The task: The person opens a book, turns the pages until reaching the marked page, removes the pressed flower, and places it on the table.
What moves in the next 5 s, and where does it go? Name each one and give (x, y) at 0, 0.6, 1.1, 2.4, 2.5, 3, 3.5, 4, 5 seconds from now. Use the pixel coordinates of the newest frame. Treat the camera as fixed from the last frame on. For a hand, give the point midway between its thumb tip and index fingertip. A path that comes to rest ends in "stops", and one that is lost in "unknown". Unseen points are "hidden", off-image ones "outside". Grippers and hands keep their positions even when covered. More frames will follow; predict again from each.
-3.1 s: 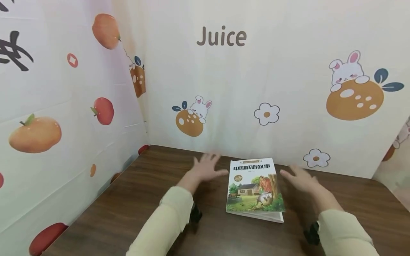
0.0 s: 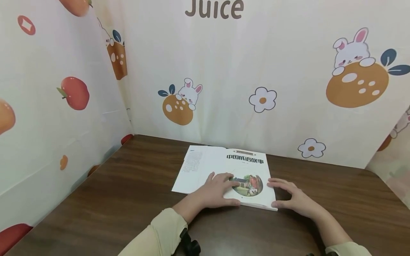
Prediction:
left hand: (240, 194) (242, 196) (245, 195) (240, 172) (234, 166) (217, 150) (201, 153) (183, 163) (175, 181)

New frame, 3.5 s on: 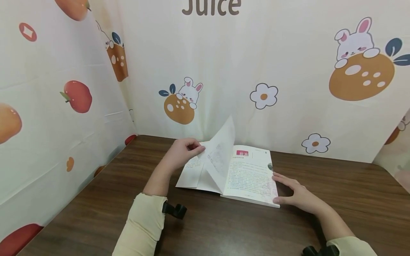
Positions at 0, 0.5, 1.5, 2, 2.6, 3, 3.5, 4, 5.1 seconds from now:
left hand: (203, 151) (185, 162) (178, 180) (179, 177) (235, 180) (233, 180) (240, 188) (243, 191) (243, 185)
right hand: (275, 189) (275, 189) (274, 190) (274, 190) (274, 190) (274, 189) (275, 190) (275, 190) (281, 176)

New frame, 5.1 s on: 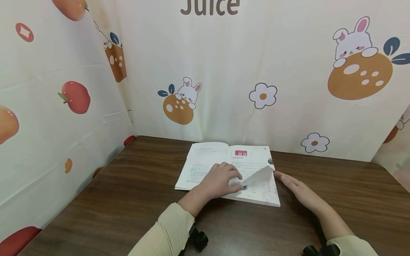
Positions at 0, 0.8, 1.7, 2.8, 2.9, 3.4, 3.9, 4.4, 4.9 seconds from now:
left hand: (242, 185) (238, 169) (205, 149) (179, 175) (179, 176) (177, 180) (187, 169) (232, 180) (233, 182)

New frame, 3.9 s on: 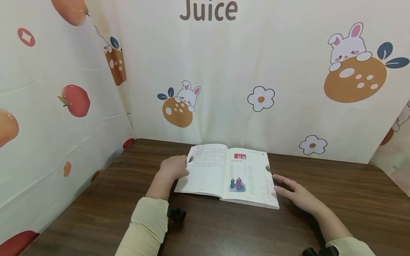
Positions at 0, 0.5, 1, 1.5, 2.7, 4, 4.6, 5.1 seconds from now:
left hand: (186, 172) (231, 182) (232, 185) (240, 190) (242, 193) (247, 188) (235, 164) (215, 153)

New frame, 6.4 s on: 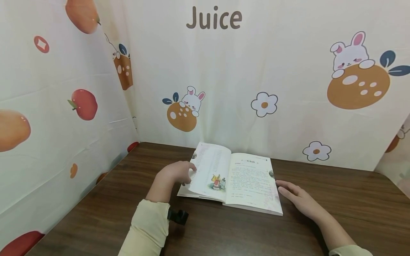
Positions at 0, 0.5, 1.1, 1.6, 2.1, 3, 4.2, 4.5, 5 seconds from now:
left hand: (192, 178) (189, 184) (189, 189) (229, 181) (241, 196) (243, 201) stops

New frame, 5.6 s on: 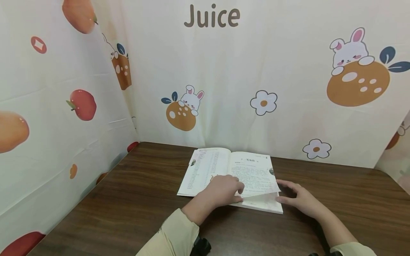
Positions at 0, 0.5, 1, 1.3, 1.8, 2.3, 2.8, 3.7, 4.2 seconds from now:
left hand: (241, 200) (247, 199) (251, 197) (250, 189) (241, 172) (214, 160) (192, 168) (182, 186) (195, 181)

